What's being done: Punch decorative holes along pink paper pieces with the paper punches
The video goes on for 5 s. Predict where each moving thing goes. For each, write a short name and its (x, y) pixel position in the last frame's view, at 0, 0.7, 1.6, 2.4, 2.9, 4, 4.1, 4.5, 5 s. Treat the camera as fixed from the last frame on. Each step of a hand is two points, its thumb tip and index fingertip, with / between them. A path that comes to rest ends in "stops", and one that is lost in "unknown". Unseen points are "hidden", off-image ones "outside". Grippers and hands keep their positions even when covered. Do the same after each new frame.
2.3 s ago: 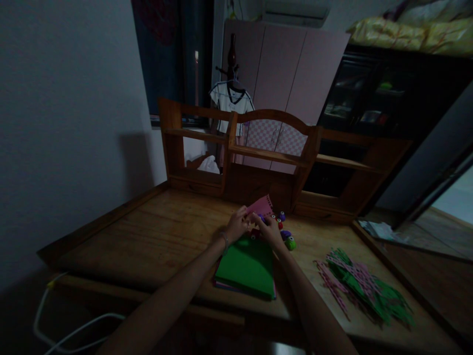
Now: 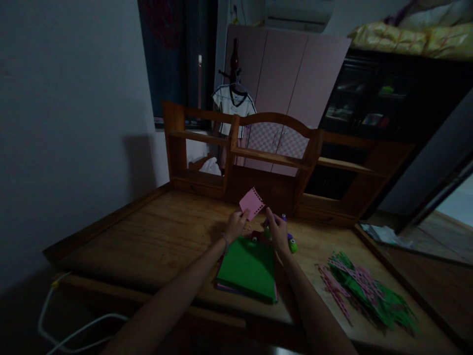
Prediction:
pink paper square with punched edges: (251, 203) (246, 198) (240, 199) (242, 200) (245, 199) (249, 201) stops

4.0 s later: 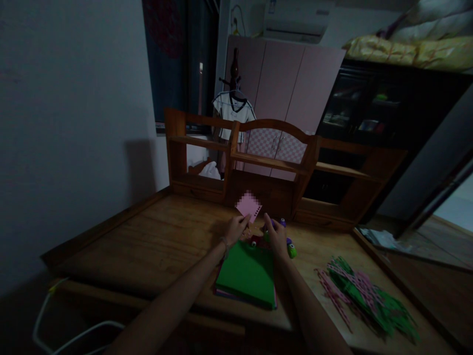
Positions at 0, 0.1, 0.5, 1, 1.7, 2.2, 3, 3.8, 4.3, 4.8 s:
small purple paper punch: (274, 224) (274, 224) (273, 224) (272, 223) (271, 224) (271, 224) (270, 224) (264, 225) stops

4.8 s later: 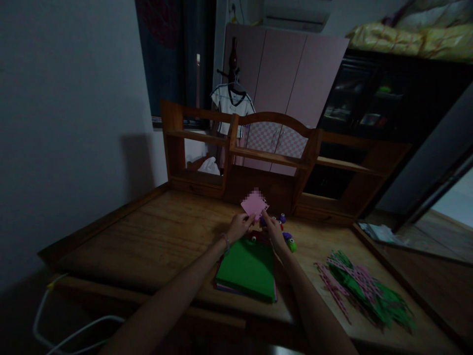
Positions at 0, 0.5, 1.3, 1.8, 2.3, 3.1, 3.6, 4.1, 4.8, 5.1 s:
right hand: (264, 214)/(263, 225) (254, 221)/(256, 227) (256, 219)/(258, 226) stops

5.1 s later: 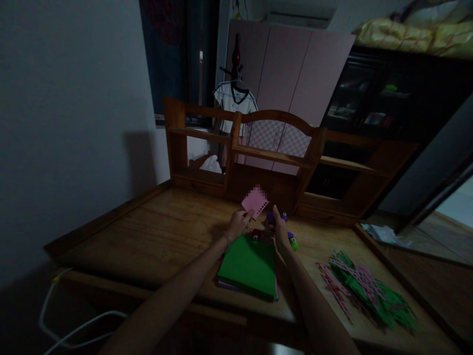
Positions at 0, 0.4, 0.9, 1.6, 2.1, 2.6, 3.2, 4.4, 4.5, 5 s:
pink paper square with punched edges: (255, 201) (255, 202) (256, 203) (255, 202) (254, 201) (252, 200) (249, 202) (255, 218) stops
left hand: (254, 211)/(252, 223) (254, 211)/(252, 223) (255, 212)/(252, 223) (253, 211)/(251, 223) (253, 210)/(251, 222) (251, 208)/(252, 219) (252, 209)/(250, 224) (261, 217)/(266, 216) stops

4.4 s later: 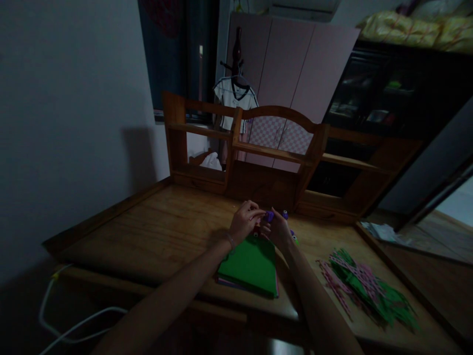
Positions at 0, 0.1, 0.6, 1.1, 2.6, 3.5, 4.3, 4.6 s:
left hand: (261, 215)/(266, 213) (261, 215)/(266, 213) (263, 215)/(265, 213) (263, 215)/(264, 214) (264, 216)/(266, 212) (263, 215)/(265, 215) (255, 206)/(260, 211) (259, 219)/(262, 218)
right hand: (271, 209)/(266, 216) (272, 208)/(266, 215) (273, 206)/(265, 216) (273, 205)/(265, 216) (275, 205)/(270, 219) (270, 206)/(265, 219) (264, 214)/(267, 216) (258, 219)/(259, 219)

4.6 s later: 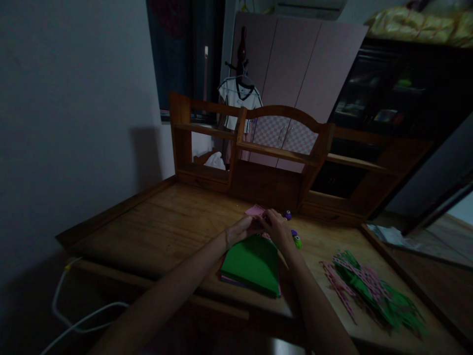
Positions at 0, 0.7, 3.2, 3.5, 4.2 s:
left hand: (262, 218)/(265, 217) (255, 212)/(261, 211) (262, 213)/(268, 210) (264, 212)/(267, 210) (258, 208)/(260, 205)
right hand: (261, 219)/(262, 219) (261, 218)/(262, 212) (271, 210)/(268, 209) (270, 210)/(268, 208) (266, 211)/(265, 209)

